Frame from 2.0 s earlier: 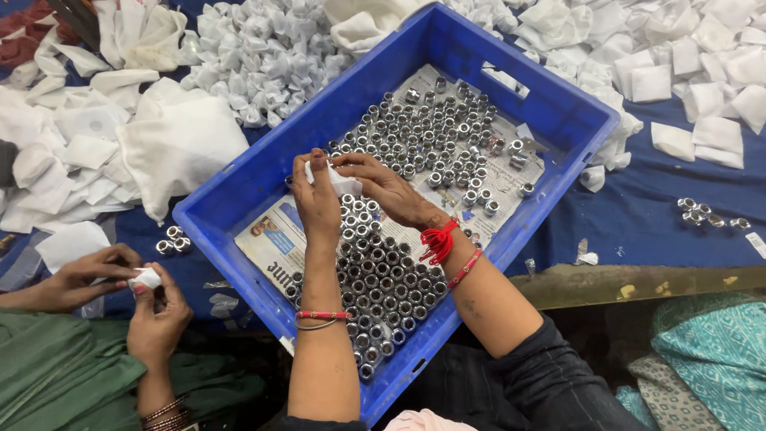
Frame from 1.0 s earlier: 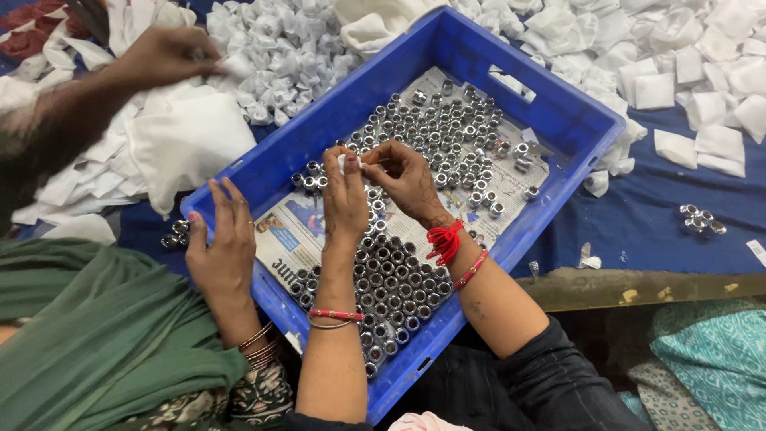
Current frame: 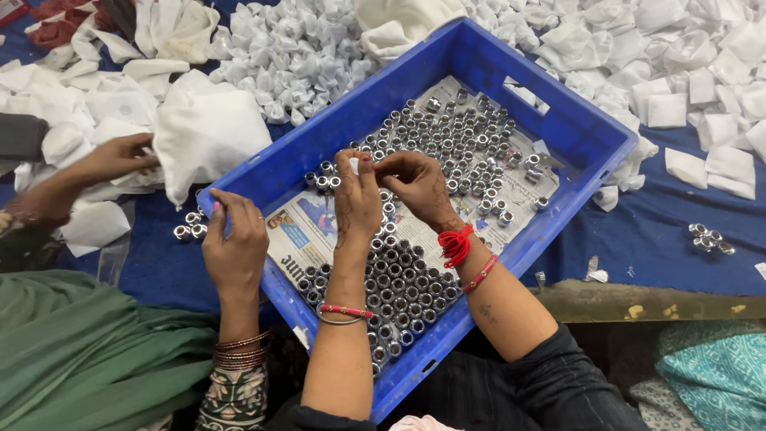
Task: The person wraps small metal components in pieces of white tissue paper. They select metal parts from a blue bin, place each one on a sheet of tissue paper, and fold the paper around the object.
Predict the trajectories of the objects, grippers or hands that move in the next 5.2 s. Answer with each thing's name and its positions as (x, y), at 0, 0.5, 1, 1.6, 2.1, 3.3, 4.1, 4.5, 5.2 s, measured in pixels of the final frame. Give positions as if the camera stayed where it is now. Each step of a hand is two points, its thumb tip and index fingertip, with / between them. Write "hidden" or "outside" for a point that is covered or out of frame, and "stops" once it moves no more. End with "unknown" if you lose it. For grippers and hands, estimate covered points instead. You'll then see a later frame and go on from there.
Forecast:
white tissue-wrapped metal part: (356, 165) (368, 166) (374, 167) hidden hidden hidden hidden hidden hidden
white cloth bag: (211, 132) (211, 132) (211, 132) (211, 132) (211, 132) (211, 132) (213, 144) (226, 141) (225, 149)
left hand: (364, 153)/(362, 154) (378, 158)/(376, 159) (378, 155)/(344, 137) (379, 176)/(378, 189) (462, 263)/(452, 237) (386, 210)/(360, 178) (168, 154)/(185, 143) (206, 150)/(195, 135) (220, 172)/(217, 151)
right hand: (382, 176)/(377, 167) (376, 165)/(387, 152) (379, 171)/(369, 159) (401, 101)/(397, 75) (439, 191)/(432, 185) (415, 214)/(408, 206) (414, 215)/(406, 212) stops

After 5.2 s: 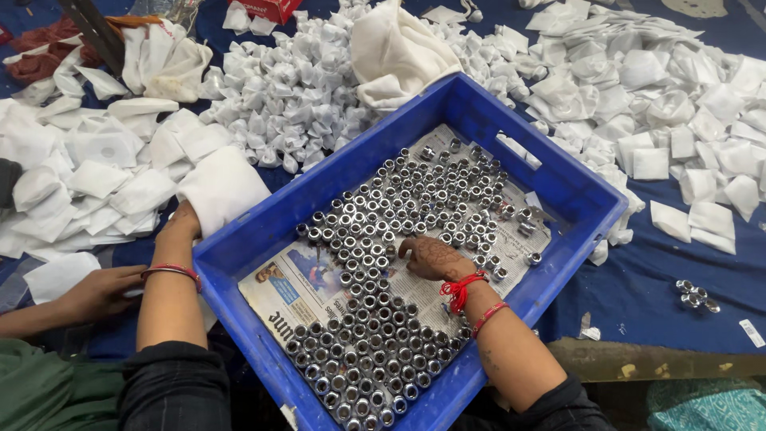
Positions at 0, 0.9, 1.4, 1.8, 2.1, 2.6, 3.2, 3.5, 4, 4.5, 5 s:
white cloth bag: (224, 189) (230, 186) (207, 187) (195, 195) (192, 205) (187, 218) stops
bunch of white tissue sheets: hidden hidden hidden (164, 206) (165, 235) (137, 225) (114, 253) (135, 270) (181, 288) (453, 244) (420, 279)
left hand: (217, 212)/(215, 190) (219, 206)/(211, 178) (201, 198)/(191, 187) (185, 210)/(161, 196) (158, 229)/(167, 219) (142, 227)/(157, 213) (122, 253)/(124, 243) (105, 283)/(107, 270) (128, 303)/(110, 299) (452, 278)/(445, 248) (414, 244)/(415, 246)
right hand: (413, 265)/(402, 256) (413, 266)/(400, 258) (413, 260)/(400, 256) (411, 260)/(400, 253) (412, 260)/(400, 253) (414, 258)/(402, 252) (415, 256)/(403, 249) (413, 255)/(402, 246) (404, 224)/(402, 216) (462, 255)/(458, 227) (437, 317)/(456, 286)

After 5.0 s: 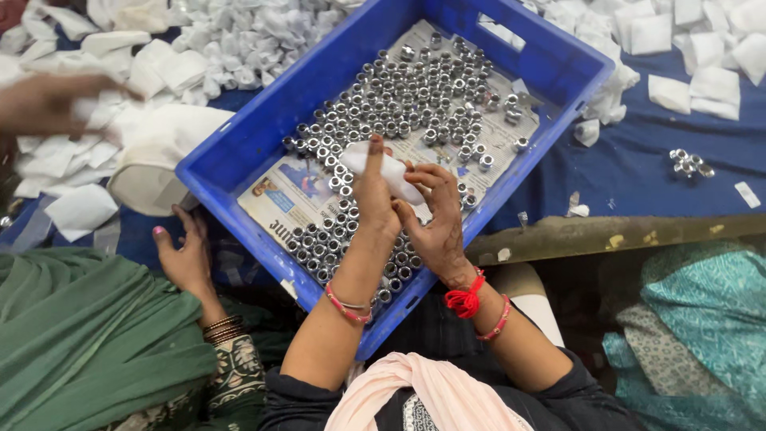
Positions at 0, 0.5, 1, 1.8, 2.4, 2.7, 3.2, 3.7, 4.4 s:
bunch of white tissue sheets: (383, 174) (378, 167) (348, 163) (401, 187) (380, 177) (357, 171) (361, 178) (379, 183) (402, 195)
white tissue sheet: hidden hidden (404, 194) (447, 179) (404, 145) (353, 131) (356, 132) (378, 139) (417, 159)
small chrome metal fitting: hidden hidden hidden hidden hidden hidden (429, 169) (448, 174) (457, 177)
left hand: (374, 141)/(381, 147) (373, 143)/(379, 145) (348, 142)/(347, 138) (436, 191)/(427, 193) (403, 157)/(404, 150) (354, 137)/(352, 138) (352, 141)/(362, 141) (374, 145)/(384, 148) (422, 181)/(423, 178)
right hand: (399, 205)/(412, 172) (402, 205)/(409, 192) (427, 202)/(430, 200) (446, 163)/(443, 134) (444, 148)/(437, 125) (425, 189)/(424, 172) (415, 175)/(417, 163) (458, 185)/(447, 157) (454, 181)/(463, 174)

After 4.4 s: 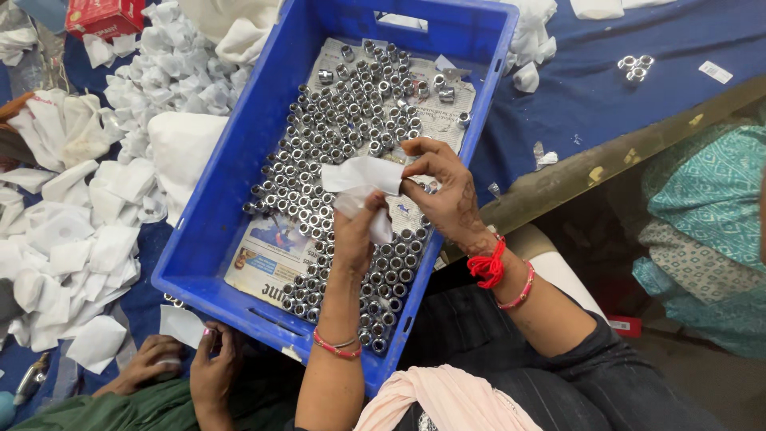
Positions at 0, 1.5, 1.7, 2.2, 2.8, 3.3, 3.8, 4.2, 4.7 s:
bunch of white tissue sheets: (366, 213) (369, 219) (376, 226) (379, 231) (390, 235) (385, 234) (311, 212) (300, 210) (317, 203)
white tissue sheet: (363, 176) (366, 189) (369, 194) (363, 201) (374, 200) (391, 187) (287, 105) hidden hidden
left hand: (377, 193)/(380, 188) (346, 183)/(362, 173) (357, 188)/(372, 182) (359, 195)/(370, 186) (378, 197)/(384, 183) (383, 195)/(351, 167) (281, 193)/(297, 193) (281, 193)/(289, 190) (315, 183)/(308, 181)
right hand: (402, 183)/(407, 174) (387, 229)/(375, 193) (391, 206)/(384, 188) (393, 218)/(382, 201) (394, 198)/(399, 192) (401, 189)/(383, 169) (313, 105)/(304, 85) (319, 215)/(312, 186) (359, 189)/(366, 176)

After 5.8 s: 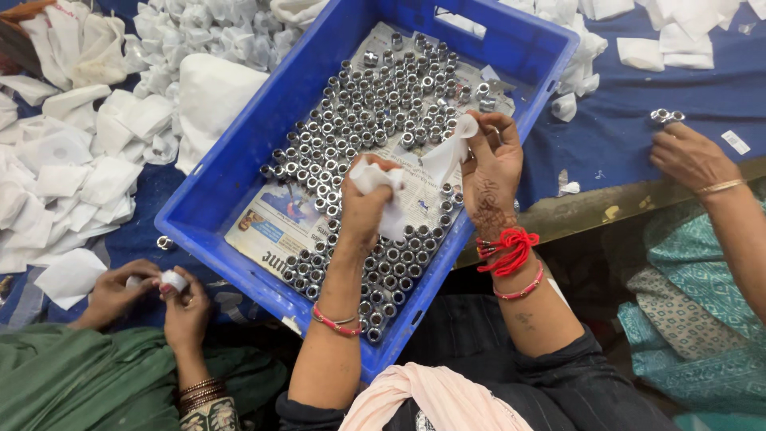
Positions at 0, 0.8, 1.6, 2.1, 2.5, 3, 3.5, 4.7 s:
bunch of white tissue sheets: (378, 189) (376, 186) (372, 185) (369, 188) (366, 192) (339, 190) (337, 200) (356, 190)
white tissue sheet: (449, 150) (434, 192) (440, 168) (389, 149) (372, 153) (321, 148) (321, 153) (360, 155)
left hand: (390, 192)/(388, 171) (397, 175)/(396, 173) (398, 176)/(394, 176) (371, 161)/(372, 153) (376, 160)/(374, 154) (318, 149)/(323, 146) (310, 156)/(320, 150) (362, 154)/(359, 150)
right hand: (471, 128)/(485, 119) (428, 155)/(435, 135) (443, 148)/(445, 141) (418, 142)/(406, 140) (408, 135)/(401, 155) (398, 196)/(387, 195) (390, 212)/(388, 214) (424, 167)/(411, 152)

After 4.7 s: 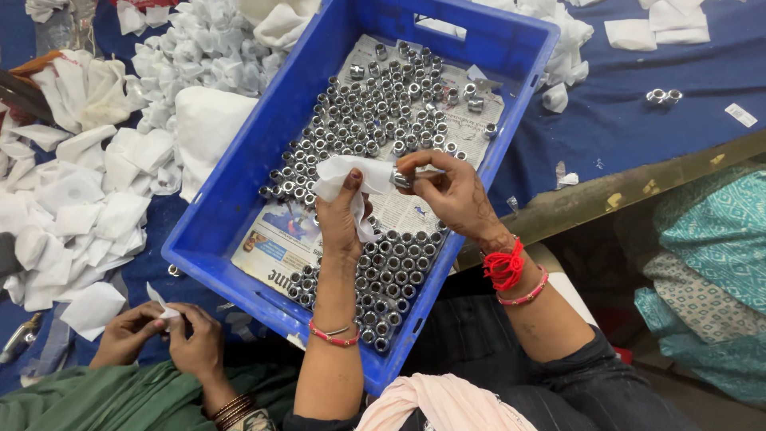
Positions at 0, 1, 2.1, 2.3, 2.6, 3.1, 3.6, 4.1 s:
bunch of white tissue sheets: (354, 210) (397, 214) (391, 222) (396, 221) (384, 223) (406, 216) (418, 214) (421, 202)
white tissue sheet: (354, 175) (403, 188) (380, 190) (391, 189) (373, 191) (384, 186) (396, 180) (397, 168)
left hand: (356, 174)/(353, 169) (426, 211)/(422, 195) (389, 185)/(394, 173) (390, 186)/(403, 175) (372, 183)/(385, 173) (386, 185)/(400, 173) (409, 172)/(409, 157) (408, 164)/(413, 148)
right hand: (418, 182)/(404, 168) (406, 181)/(408, 167) (408, 206)/(396, 191) (416, 190)/(413, 176) (404, 202)/(394, 188) (413, 196)/(409, 186) (407, 185)/(407, 182) (413, 179)/(413, 165)

